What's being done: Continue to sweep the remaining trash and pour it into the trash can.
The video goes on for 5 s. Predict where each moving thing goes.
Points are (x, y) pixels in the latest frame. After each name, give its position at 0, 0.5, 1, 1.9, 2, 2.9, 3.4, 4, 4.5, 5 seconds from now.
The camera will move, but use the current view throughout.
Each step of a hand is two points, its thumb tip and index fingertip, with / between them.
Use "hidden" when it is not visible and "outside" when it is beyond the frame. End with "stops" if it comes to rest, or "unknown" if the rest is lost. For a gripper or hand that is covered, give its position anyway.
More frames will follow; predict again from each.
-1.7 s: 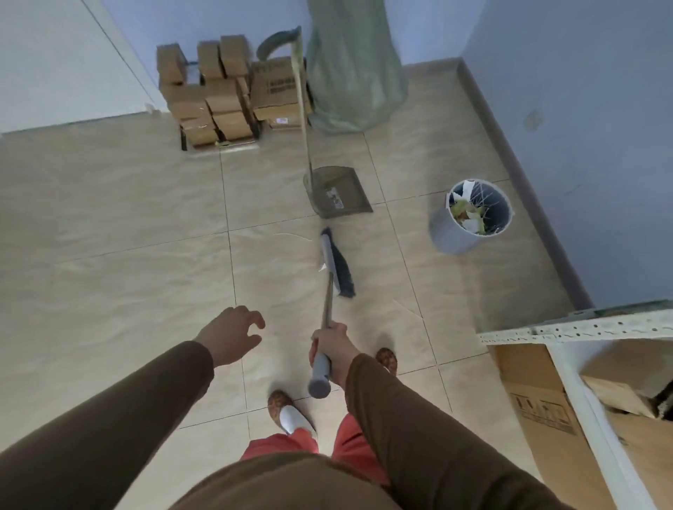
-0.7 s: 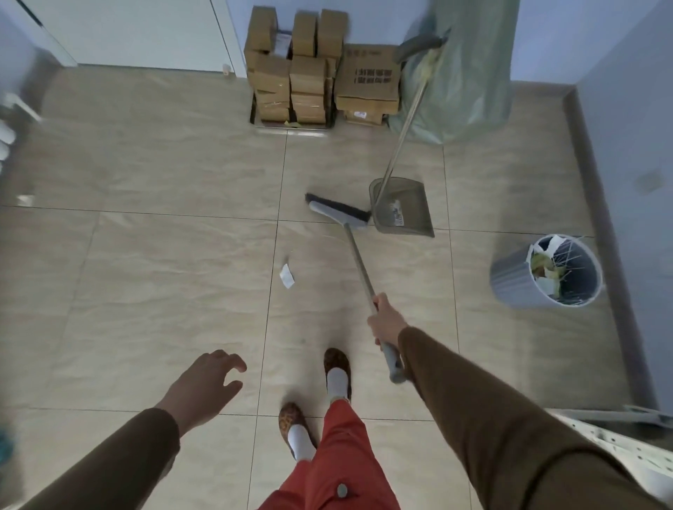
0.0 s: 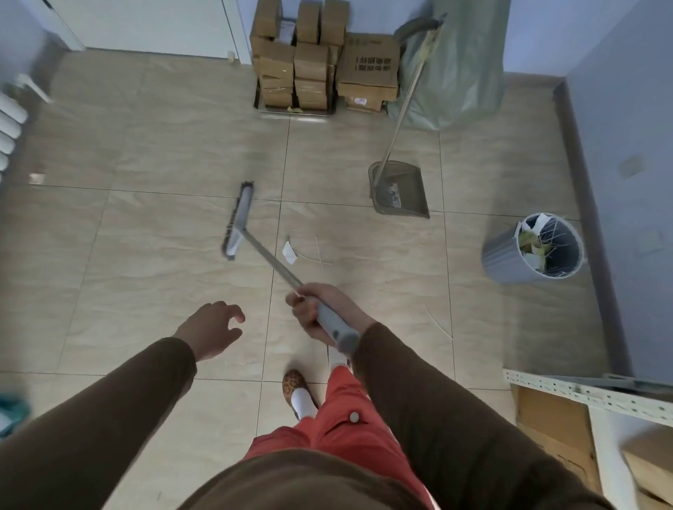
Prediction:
grey broom: (273, 261) (370, 287) (394, 373) (568, 376) (592, 391) (491, 286) (530, 265) (548, 173) (540, 167) (518, 232)
long-handled dustpan: (393, 186) (393, 186) (393, 186) (393, 186) (393, 186) (393, 186) (393, 186) (393, 186) (393, 185) (352, 198)
left hand: (240, 327)/(244, 318) (245, 339)/(249, 329) (297, 340)/(301, 331) (423, 370)/(422, 360) (428, 365)/(427, 355) (385, 296)/(386, 290) (399, 249)/(401, 244) (437, 56)/(449, 13) (434, 95)/(423, 93) (380, 121)/(366, 119)
right hand: (294, 295)/(292, 301) (400, 301)/(393, 307) (446, 428)/(434, 429) (633, 408)/(604, 388) (664, 438)/(634, 415) (462, 299)/(465, 293) (520, 295)/(531, 296) (546, 208)/(553, 208) (531, 198)/(537, 197) (511, 263)/(506, 261)

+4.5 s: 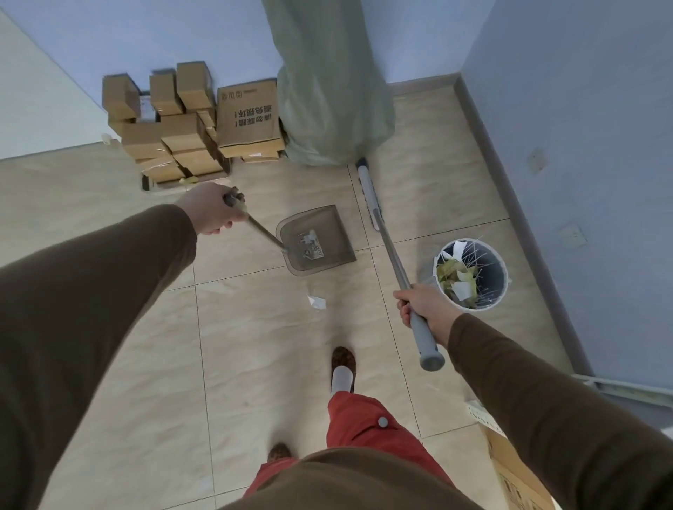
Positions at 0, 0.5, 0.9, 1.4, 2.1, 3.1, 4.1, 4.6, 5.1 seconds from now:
grey broom: (393, 258) (378, 353) (360, 377) (293, 460) outside outside outside outside outside
long-handled dustpan: (305, 240) (254, 278) (242, 349) (248, 358) (245, 365) (235, 369) (287, 286) (273, 300) (395, 209)
white paper scrap: (317, 302) (317, 302) (317, 302) (293, 336) (178, 502) outside (220, 468) (193, 480) (354, 477)
left hand: (244, 217)/(236, 214) (115, 343)/(101, 340) (124, 408)/(110, 412) (138, 421)/(134, 421) (120, 451)/(118, 449) (96, 491)/(106, 473) (164, 450)/(165, 439) (134, 468)/(141, 451) outside/(230, 483)
right hand: (392, 295)/(397, 295) (378, 392)/(375, 386) (363, 419)/(366, 395) outside/(314, 485) outside outside outside outside outside

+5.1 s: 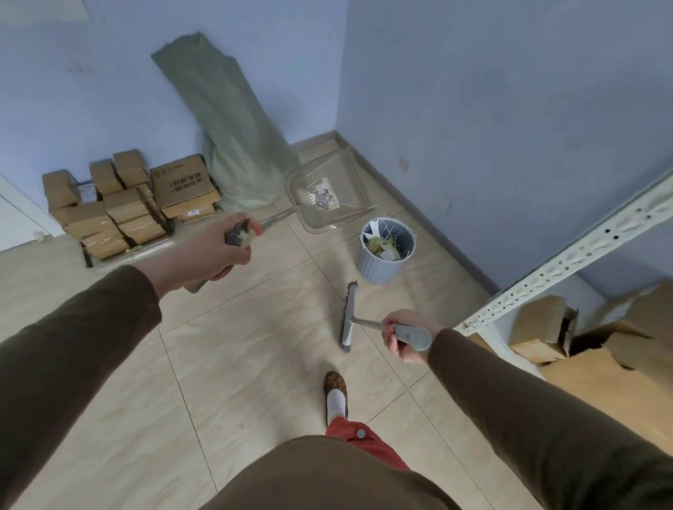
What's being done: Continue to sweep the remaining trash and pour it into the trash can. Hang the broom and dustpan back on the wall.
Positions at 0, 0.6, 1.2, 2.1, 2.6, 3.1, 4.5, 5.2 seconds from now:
grey broom: (370, 324) (373, 337) (362, 312) (378, 135) (405, 8) outside outside outside
long-handled dustpan: (318, 196) (390, 207) (402, 162) (313, 118) (326, 45) outside outside outside
white paper scrap: (319, 193) (395, 192) (377, 243) (377, 243) hidden hidden hidden hidden
left hand: (249, 257)/(263, 231) (316, 280)/(332, 282) (298, 241)/(319, 236) (288, 73)/(290, 75) outside outside outside outside
right hand: (386, 328)/(388, 328) (389, 344)/(393, 350) (374, 316)/(377, 321) (395, 109)/(398, 108) outside outside outside outside

